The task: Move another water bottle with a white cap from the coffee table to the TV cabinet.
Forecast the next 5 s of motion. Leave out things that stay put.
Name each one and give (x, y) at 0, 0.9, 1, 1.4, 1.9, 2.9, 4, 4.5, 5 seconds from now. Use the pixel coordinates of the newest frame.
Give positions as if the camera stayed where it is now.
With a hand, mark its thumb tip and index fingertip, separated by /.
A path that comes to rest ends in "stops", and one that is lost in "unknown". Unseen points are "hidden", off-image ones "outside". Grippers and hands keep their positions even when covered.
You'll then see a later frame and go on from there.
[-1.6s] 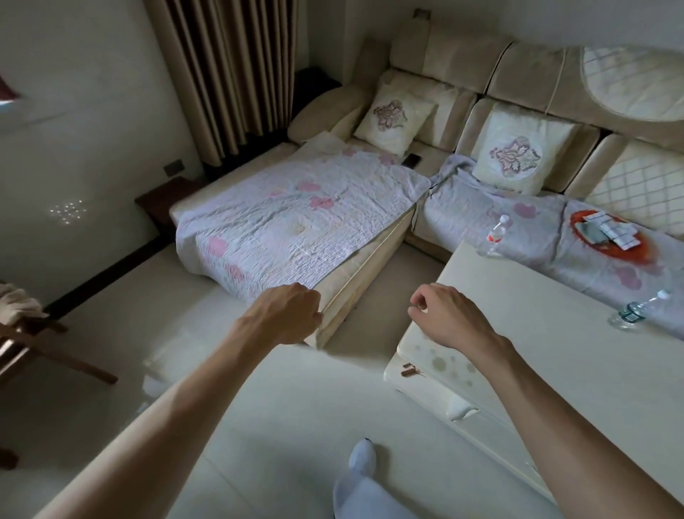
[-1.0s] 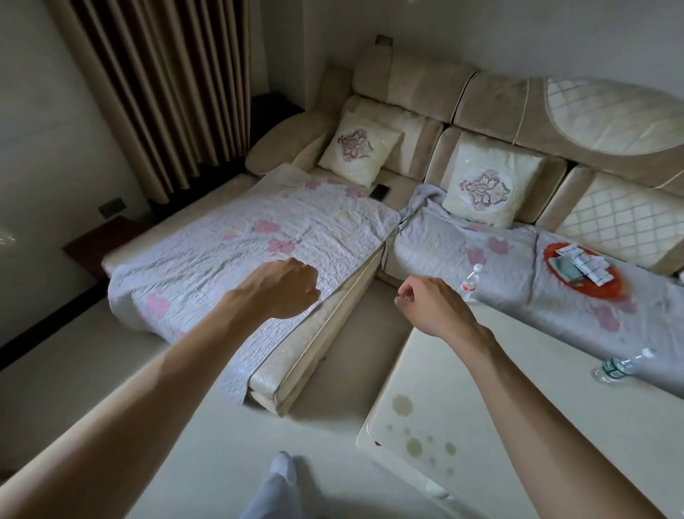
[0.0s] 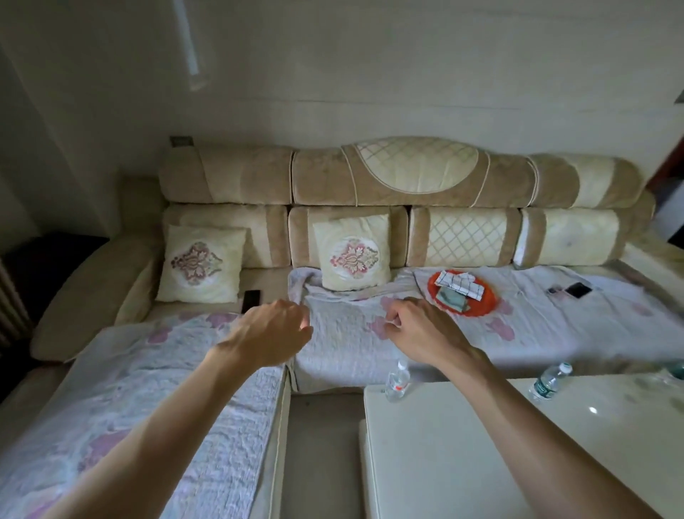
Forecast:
clear water bottle with white cap and red-white label: (398, 382) (398, 382) (398, 382) (398, 382) (398, 382) (462, 348) (607, 507) outside hidden
left hand: (308, 316)/(301, 321) (373, 290)/(367, 293) (375, 293)/(371, 296) (378, 306)/(374, 312) (382, 326)/(381, 330) (441, 326)/(443, 332) (569, 464)/(570, 475) outside outside
right hand: (380, 318)/(388, 316) (428, 314)/(432, 319) (427, 319)/(430, 326) (406, 353)/(416, 351) (389, 372)/(408, 368) (452, 321)/(476, 331) (590, 450)/(628, 495) outside unknown

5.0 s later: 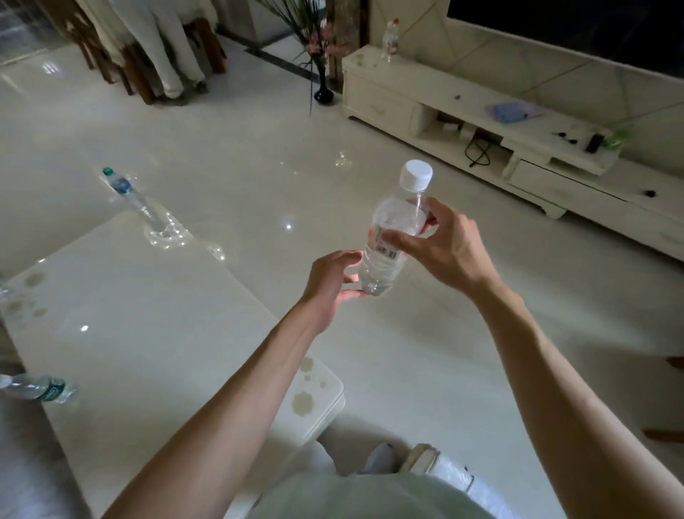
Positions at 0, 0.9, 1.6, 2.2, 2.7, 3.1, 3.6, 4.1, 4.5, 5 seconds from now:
clear water bottle with white cap and red-white label: (392, 232) (457, 118) (482, 43) (463, 6) outside outside outside outside outside outside
left hand: (360, 259)/(365, 259) (431, 144)/(432, 153) (455, 77)/(460, 80) (442, 39)/(446, 44) (404, 12)/(408, 15) (386, 5)/(391, 9) outside outside outside outside
right hand: (383, 231)/(401, 211) (452, 109)/(467, 102) (480, 35)/(486, 31) outside outside outside outside outside outside outside

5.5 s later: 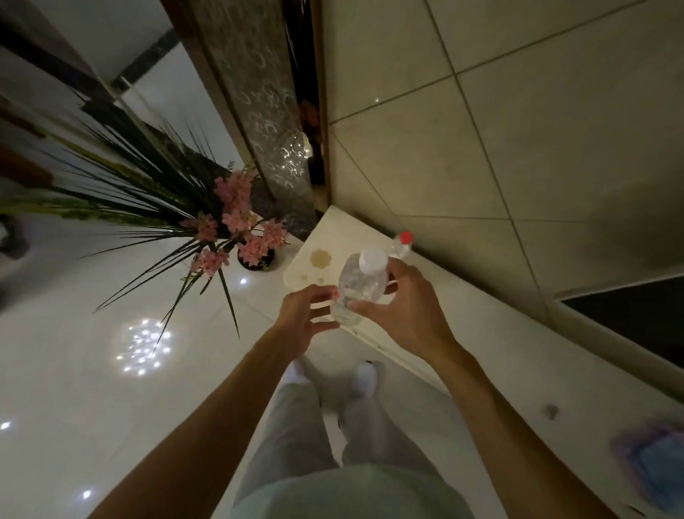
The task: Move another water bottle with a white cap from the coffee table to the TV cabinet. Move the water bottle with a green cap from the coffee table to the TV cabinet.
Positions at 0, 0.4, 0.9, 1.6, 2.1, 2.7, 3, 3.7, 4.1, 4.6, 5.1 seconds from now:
clear water bottle with white cap and red-white label: (359, 287) (362, 273) (371, 283) (375, 284) (378, 285) (378, 285) (378, 285) (378, 285) hidden hidden hidden
left hand: (327, 293)/(334, 294) (339, 280)/(346, 282) (352, 284)/(358, 287) (358, 283)/(364, 284) (358, 281)/(365, 282) (390, 212)/(393, 220) (424, 196)/(418, 203) (474, 308)/(466, 299) outside outside outside
right hand: (347, 298)/(369, 263) (352, 283)/(372, 263) (362, 287)/(383, 277) (367, 288)/(386, 278) (372, 290)/(392, 279) (457, 254)/(457, 250) (489, 239)/(489, 233) (525, 381)/(534, 378) outside outside unknown

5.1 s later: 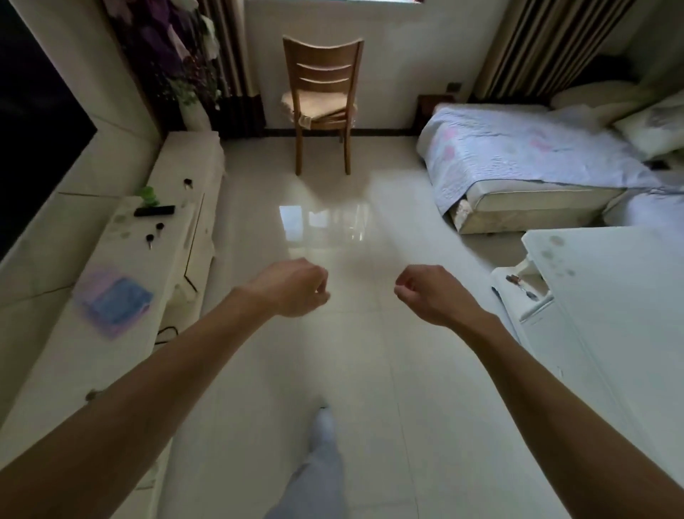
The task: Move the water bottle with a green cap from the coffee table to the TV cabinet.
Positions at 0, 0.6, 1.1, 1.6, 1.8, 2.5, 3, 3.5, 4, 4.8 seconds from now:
left hand: (330, 288)/(321, 289) (417, 182)/(408, 185) (475, 142)/(463, 146) (512, 120)/(502, 124) (528, 107)/(518, 111) (591, 93)/(583, 97) (657, 85)/(650, 90) outside/(680, 105) outside outside
right hand: (398, 286)/(399, 287) (473, 196)/(473, 202) (528, 162)/(527, 169) (561, 137)/(560, 142) (574, 123)/(573, 128) (633, 113)/(631, 118) outside outside outside outside

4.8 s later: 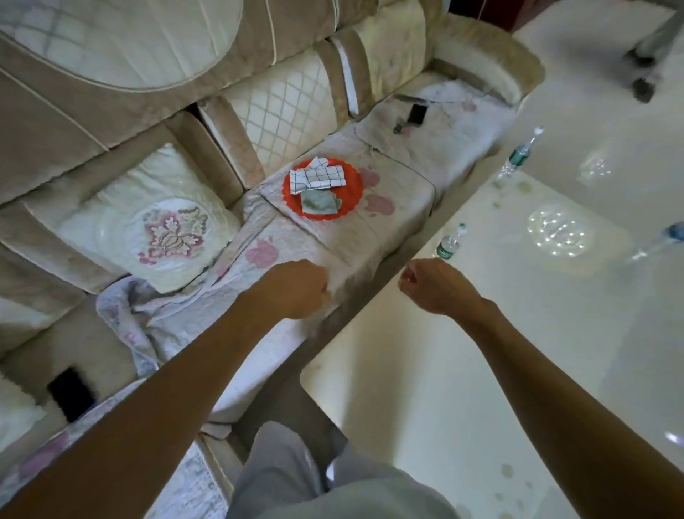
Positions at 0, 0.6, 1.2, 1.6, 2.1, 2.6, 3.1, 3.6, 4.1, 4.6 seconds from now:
water bottle with green-white cap and green label: (450, 244) (450, 244) (450, 244) (456, 245) (446, 249) (441, 244) (470, 311) (517, 437) outside outside
left hand: (332, 284)/(323, 286) (398, 222)/(387, 223) (397, 238)/(396, 242) (395, 253)/(393, 257) (398, 243)/(397, 248) (403, 248)/(408, 252) (423, 311)/(431, 318) (456, 398)/(460, 411) outside outside
right hand: (402, 278)/(410, 286) (456, 244)/(458, 249) (432, 250)/(457, 252) (440, 241)/(466, 242) (433, 241)/(458, 241) (422, 232)/(458, 230) (445, 306)/(496, 299) (491, 423)/(566, 450) outside outside

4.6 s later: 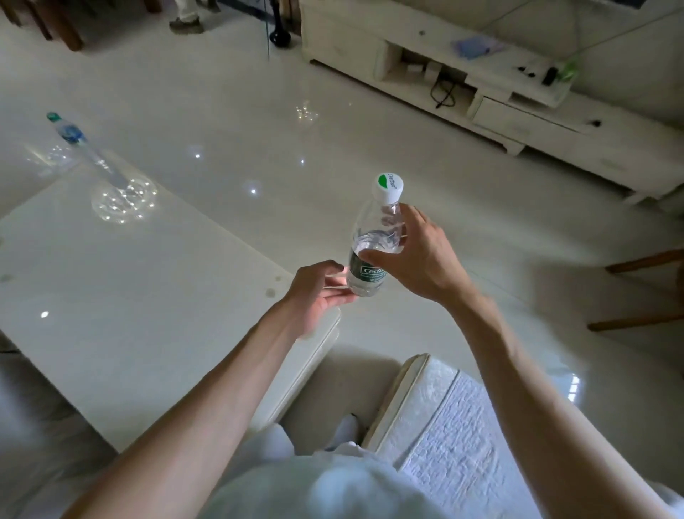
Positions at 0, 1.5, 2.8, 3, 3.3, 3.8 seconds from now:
water bottle with green-white cap and green label: (375, 239) (456, 15) outside outside outside outside
left hand: (343, 274)/(347, 275) (427, 57)/(427, 59) outside outside outside outside
right hand: (361, 251)/(388, 208) (449, 15)/(465, 1) outside outside outside outside

